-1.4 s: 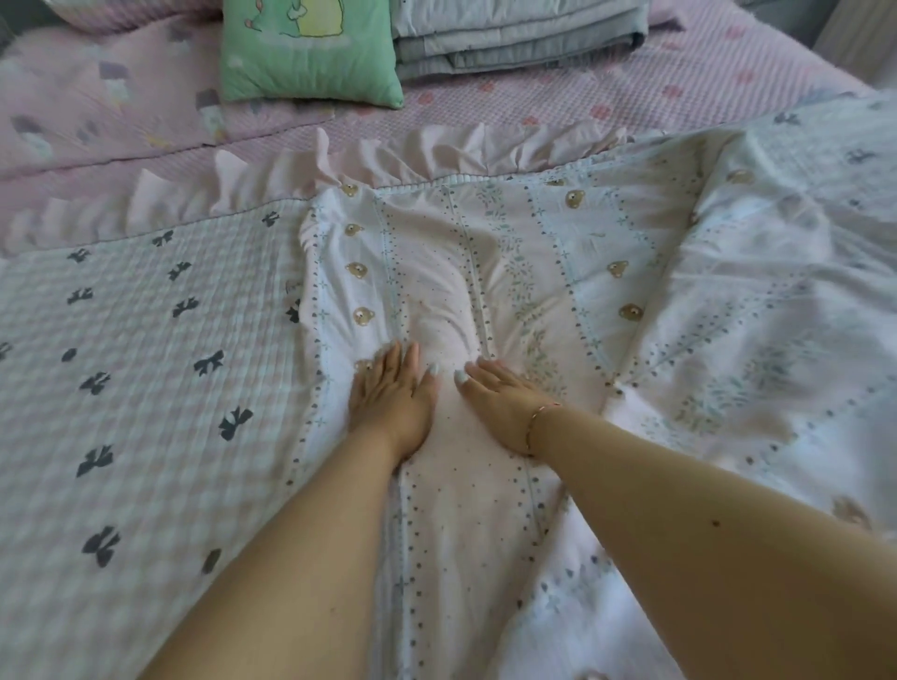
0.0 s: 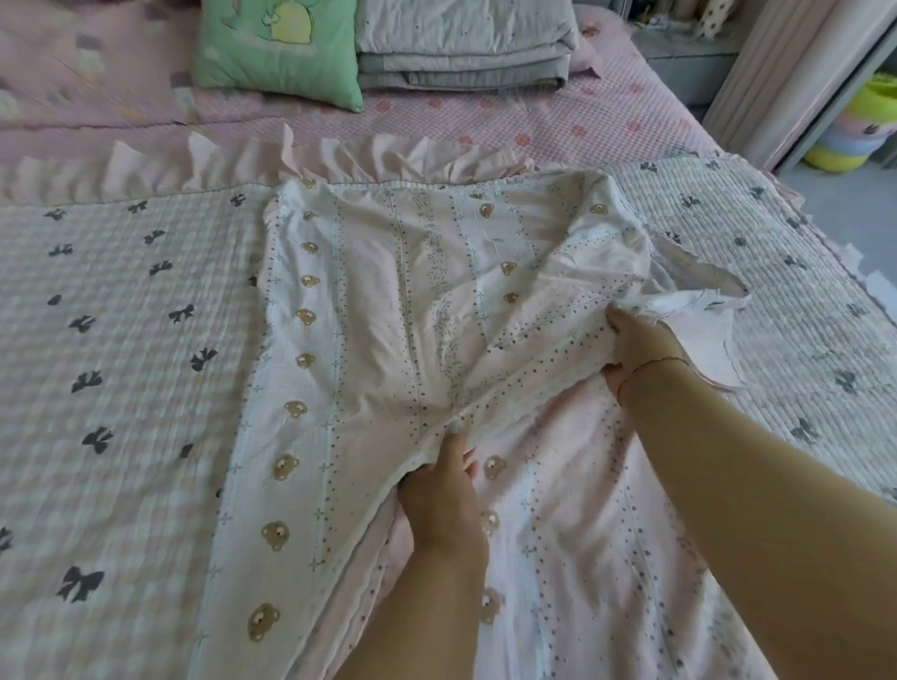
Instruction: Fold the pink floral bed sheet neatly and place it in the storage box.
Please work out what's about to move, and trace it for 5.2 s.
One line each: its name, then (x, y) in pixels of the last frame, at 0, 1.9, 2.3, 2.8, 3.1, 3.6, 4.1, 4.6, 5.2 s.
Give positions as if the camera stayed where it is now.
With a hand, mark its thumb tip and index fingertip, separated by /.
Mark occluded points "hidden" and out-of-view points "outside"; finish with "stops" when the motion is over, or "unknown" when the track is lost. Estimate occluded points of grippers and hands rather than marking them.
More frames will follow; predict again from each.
pink floral bed sheet: (469, 414) (421, 354) (417, 330) (409, 277) (402, 271) (374, 318) (399, 279) (423, 307) (425, 379)
left hand: (460, 425)/(467, 436) (328, 326)/(328, 302) (319, 327)/(314, 294) (316, 319)/(309, 294) (314, 313)/(305, 291) (279, 293)/(284, 287) (272, 288)/(278, 287) (282, 288)/(280, 287) (272, 293)/(259, 283)
right hand: (604, 307)/(611, 315) (406, 252)/(427, 283) (366, 226)/(382, 224) (336, 217)/(326, 217) (276, 228)/(272, 224) (320, 231)/(322, 222) (344, 279)/(355, 262) (346, 289)/(351, 262) (398, 344)/(410, 311)

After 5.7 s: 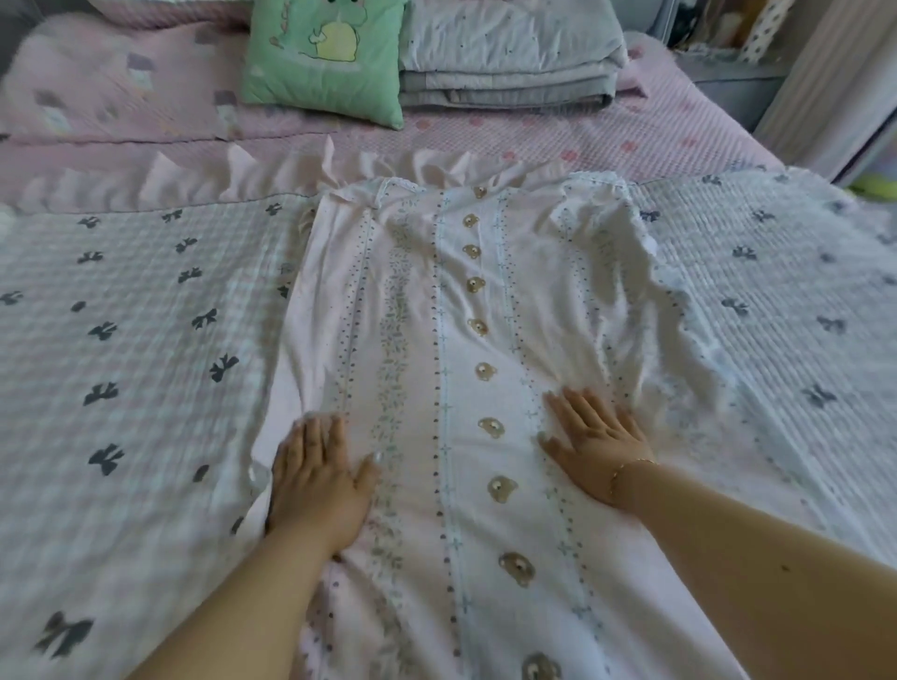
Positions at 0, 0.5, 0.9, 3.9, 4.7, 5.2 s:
pink floral bed sheet: (491, 463) (491, 463) (491, 463) outside outside outside
left hand: (371, 452)/(330, 413) outside outside unknown
right hand: (542, 435)/(552, 391) outside/(766, 589) outside unknown

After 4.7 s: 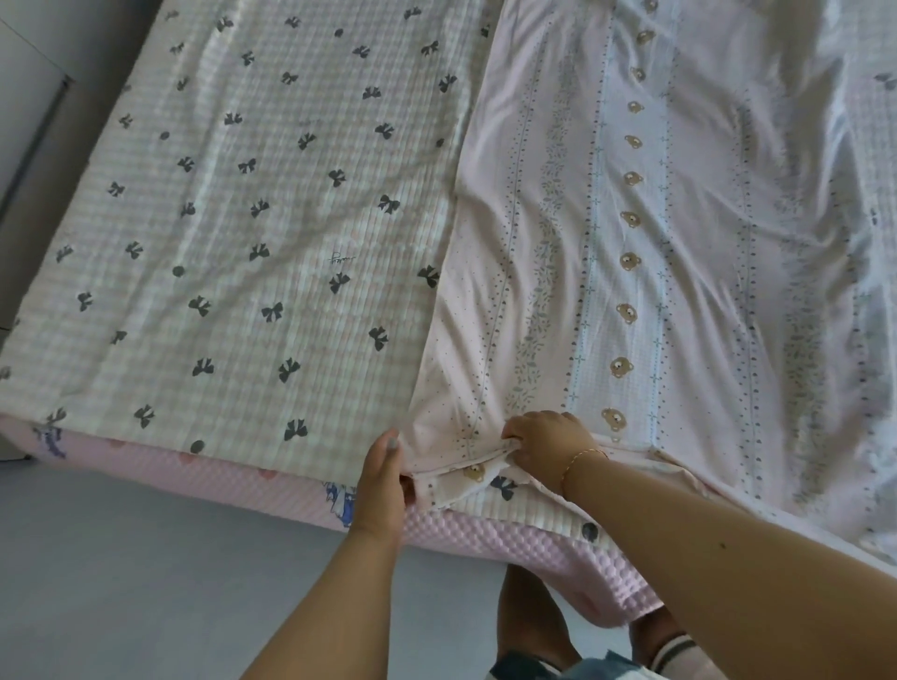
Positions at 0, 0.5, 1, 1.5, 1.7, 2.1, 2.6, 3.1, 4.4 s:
pink floral bed sheet: (659, 238) (653, 238) (658, 242) (670, 245) (671, 246) (674, 245) (696, 240) (706, 225) (667, 109)
left hand: (405, 435)/(410, 424) (428, 414)/(420, 397) (413, 401)/(411, 391) (409, 428)/(390, 436) (452, 452)/(407, 495) (486, 472)/(489, 498) (516, 443)/(513, 450) (513, 389)/(499, 392) (538, 12)/(539, 16)
right hand: (508, 446)/(500, 432) (477, 471)/(485, 412) (470, 453)/(482, 462) (499, 468)/(499, 478) (526, 467)/(527, 480) (553, 470)/(558, 484) (596, 477)/(603, 573) (762, 466)/(743, 489) (868, 17)/(893, 32)

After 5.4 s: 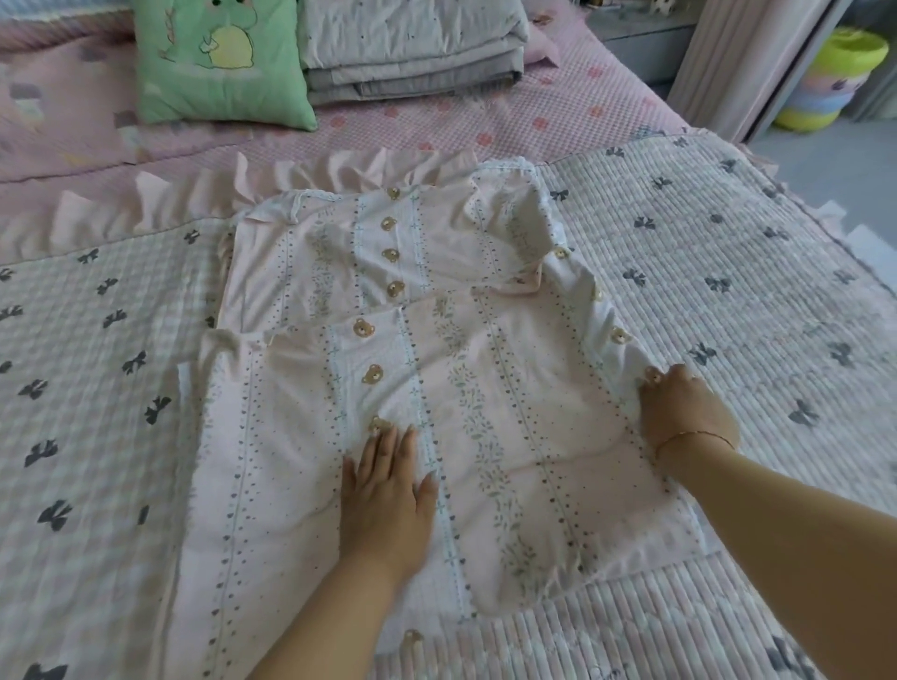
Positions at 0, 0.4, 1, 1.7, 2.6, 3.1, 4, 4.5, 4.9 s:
pink floral bed sheet: (428, 386) (443, 388) (423, 399) (425, 375) outside outside (513, 479) (513, 479) (508, 462)
left hand: (427, 463)/(402, 415) (426, 458)/(394, 414) (426, 571)/(392, 529) (290, 545)/(279, 561) unknown
right hand: (649, 370)/(669, 389) (673, 392)/(692, 394) (529, 555)/(541, 502) (645, 452)/(641, 454) unknown

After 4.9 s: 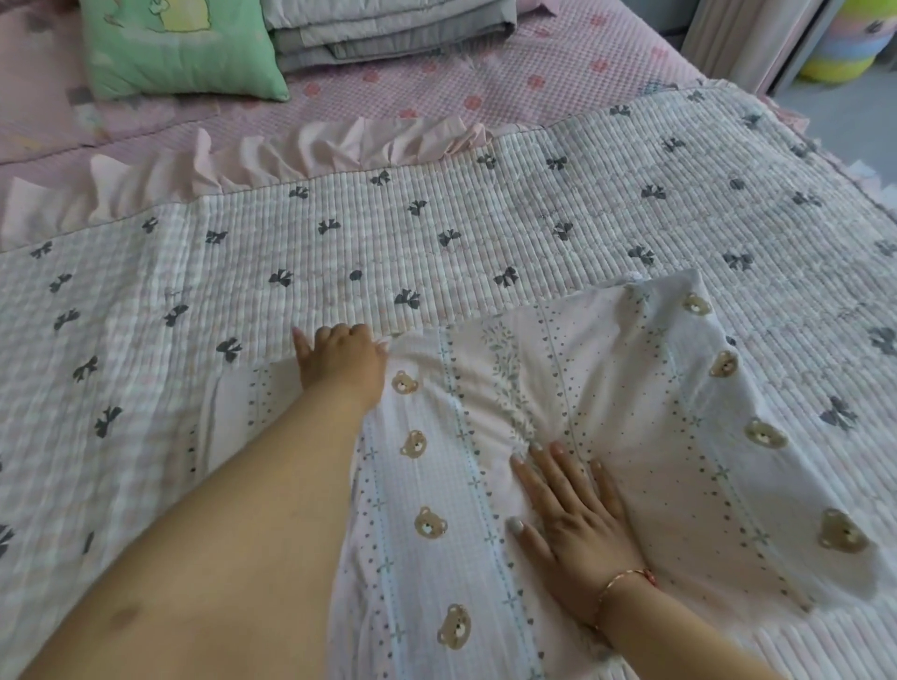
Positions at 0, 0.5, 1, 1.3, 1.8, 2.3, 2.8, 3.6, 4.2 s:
pink floral bed sheet: (498, 470) (488, 468) (494, 474) (499, 490) (506, 603) outside (431, 436) (507, 651) (497, 640)
left hand: (378, 338)/(360, 328) (404, 347)/(406, 302) (478, 402)/(426, 380) (479, 431)/(424, 415) (424, 475)/(395, 498) outside outside (287, 656)/outside (406, 573)/(375, 509)
right hand: (514, 511)/(518, 463) (535, 496)/(546, 459) (529, 485)/(536, 424) (564, 568)/(607, 531) (652, 649)/(642, 598) outside outside (686, 562)/(676, 539) (539, 549)/(561, 466)

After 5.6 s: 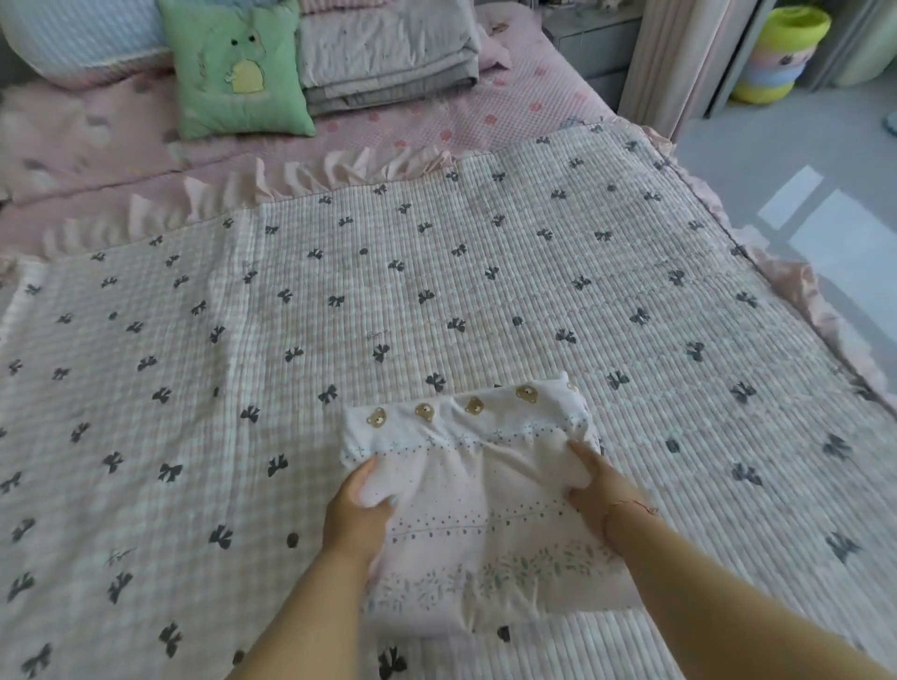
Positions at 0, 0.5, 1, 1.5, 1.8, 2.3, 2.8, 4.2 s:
pink floral bed sheet: (479, 505) (620, 435) outside outside hidden hidden hidden outside
left hand: (394, 497)/(379, 453) (497, 407)/(488, 350) (771, 339)/(786, 254) outside unknown
right hand: (570, 486)/(568, 438) (751, 412)/(752, 351) outside unknown

